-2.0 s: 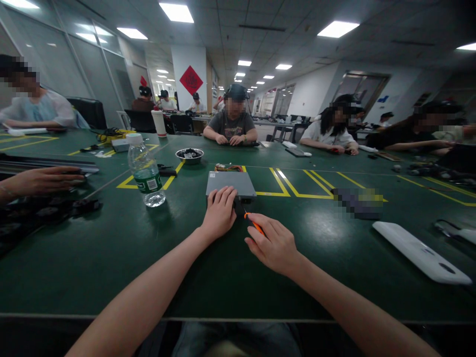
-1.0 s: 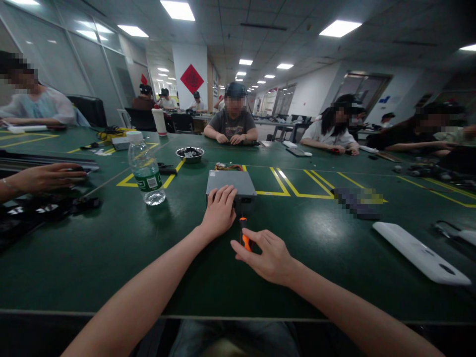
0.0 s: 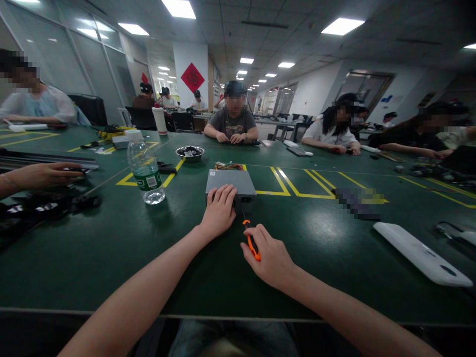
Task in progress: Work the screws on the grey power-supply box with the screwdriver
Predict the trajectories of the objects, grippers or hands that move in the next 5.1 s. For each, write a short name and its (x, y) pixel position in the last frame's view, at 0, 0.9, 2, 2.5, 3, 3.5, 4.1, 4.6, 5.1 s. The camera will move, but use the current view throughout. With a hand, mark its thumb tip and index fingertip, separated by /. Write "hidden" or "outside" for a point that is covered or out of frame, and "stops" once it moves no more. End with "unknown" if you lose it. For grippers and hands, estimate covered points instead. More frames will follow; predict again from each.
right hand: (245, 245)/(244, 235) (244, 222)/(244, 232) (244, 225)/(245, 231) (243, 228)/(246, 232) (243, 227)/(246, 232) stops

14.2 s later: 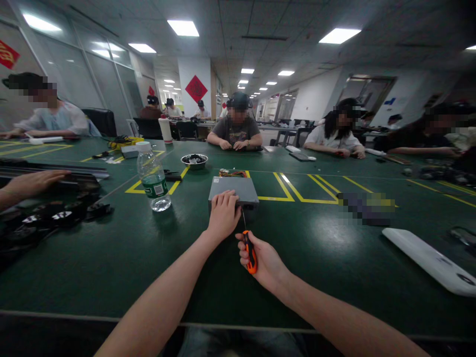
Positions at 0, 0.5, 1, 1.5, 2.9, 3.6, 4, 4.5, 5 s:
orange and black screwdriver: (248, 245) (248, 244) (249, 244) (250, 244) (258, 247) (260, 247) (259, 246) (260, 243) (262, 243)
right hand: (248, 233)/(240, 237) (248, 232)/(239, 237) (249, 232)/(240, 237) (250, 231)/(244, 237) (254, 232)/(254, 242) (253, 233)/(256, 242) (253, 233)/(255, 241) (257, 231)/(254, 236) (258, 232)/(258, 236)

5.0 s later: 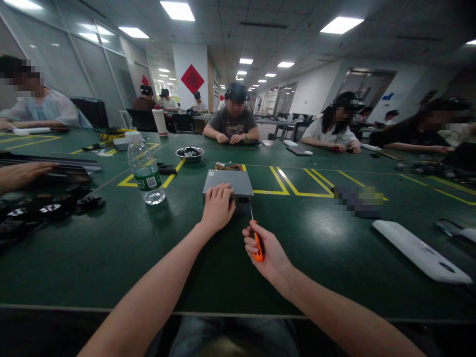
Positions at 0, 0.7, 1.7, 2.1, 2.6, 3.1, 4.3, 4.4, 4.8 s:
left hand: (232, 201)/(234, 193) (233, 201)/(234, 193) (233, 201)/(234, 193) (233, 200)/(234, 193) (233, 201)/(234, 193) (234, 201)/(234, 193) (242, 214)/(250, 206) stops

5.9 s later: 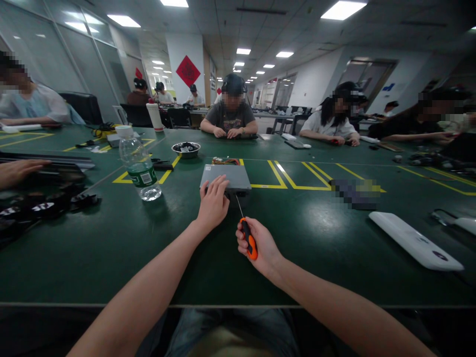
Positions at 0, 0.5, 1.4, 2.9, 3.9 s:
orange and black screwdriver: (246, 232) (245, 231) (241, 228) (242, 224) (245, 222)
left hand: (224, 197)/(231, 185) (226, 197)/(233, 184) (232, 197)/(230, 202) (232, 186)/(235, 187) (230, 194)/(237, 183)
right hand: (245, 219)/(241, 227) (243, 218)/(239, 226) (242, 218)/(234, 223) (244, 244)/(234, 250) (249, 240)/(238, 240)

